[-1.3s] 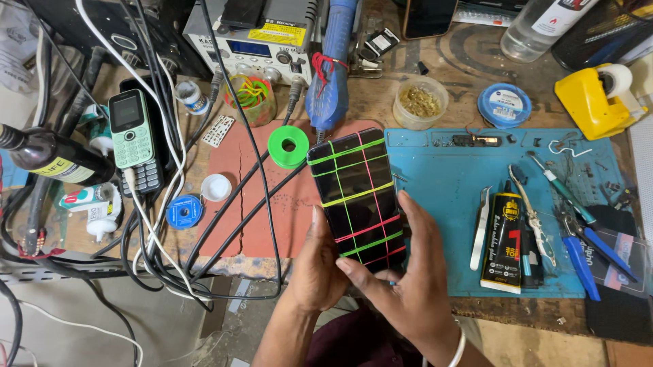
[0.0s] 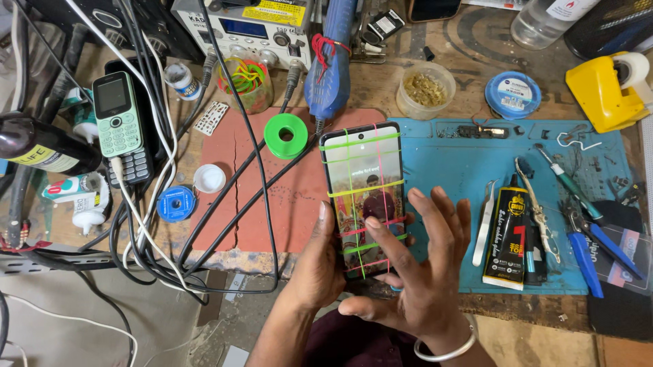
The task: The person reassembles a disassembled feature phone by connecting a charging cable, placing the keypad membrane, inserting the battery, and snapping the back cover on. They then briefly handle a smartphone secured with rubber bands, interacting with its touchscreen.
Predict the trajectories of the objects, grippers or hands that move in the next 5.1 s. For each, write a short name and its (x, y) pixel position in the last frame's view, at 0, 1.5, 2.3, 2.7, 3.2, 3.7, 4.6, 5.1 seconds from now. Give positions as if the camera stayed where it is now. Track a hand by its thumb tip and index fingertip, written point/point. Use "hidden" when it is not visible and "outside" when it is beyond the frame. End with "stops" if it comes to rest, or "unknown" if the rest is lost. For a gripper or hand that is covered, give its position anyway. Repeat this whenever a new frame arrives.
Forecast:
smartphone wrapped in rubber bands: (364, 199) (354, 195) (355, 202) (352, 202) (352, 201) (351, 201) (352, 202) (372, 212)
left hand: (318, 205)/(378, 199) (309, 203)/(358, 188) (306, 208)/(374, 196) (305, 207)/(376, 194) (305, 208)/(376, 196) (303, 208)/(377, 195) (303, 209)/(376, 199) (315, 219)/(390, 215)
right hand: (344, 310)/(374, 221) (333, 319)/(353, 244) (402, 323)/(419, 247) (438, 320)/(434, 261) (421, 332)/(417, 267) (381, 346)/(396, 266) (396, 334)/(408, 240) (392, 280)/(431, 155)

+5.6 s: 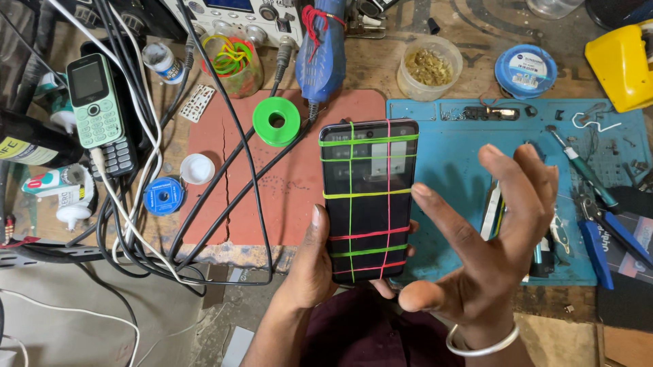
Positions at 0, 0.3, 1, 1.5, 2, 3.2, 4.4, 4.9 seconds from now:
right hand: (404, 304)/(417, 189) (366, 315)/(380, 215) (383, 336)/(392, 245) (378, 341)/(392, 247) (350, 328)/(363, 229) (382, 332)/(416, 231) (398, 333)/(425, 215) (417, 335)/(417, 206)

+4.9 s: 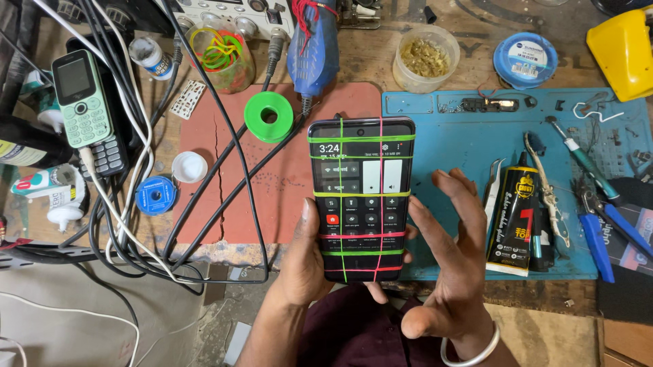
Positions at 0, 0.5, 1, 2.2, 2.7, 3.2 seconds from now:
smartphone wrapped in rubber bands: (362, 199) (358, 196) (357, 196) outside outside outside
left hand: (301, 200)/(385, 193) (303, 205)/(380, 195) (319, 233)/(372, 202) (287, 220)/(344, 182) (287, 219)/(345, 185) (287, 211)/(341, 182)
right hand: (415, 332)/(415, 201) (387, 319)/(422, 193) (335, 272)/(411, 178) outside outside outside

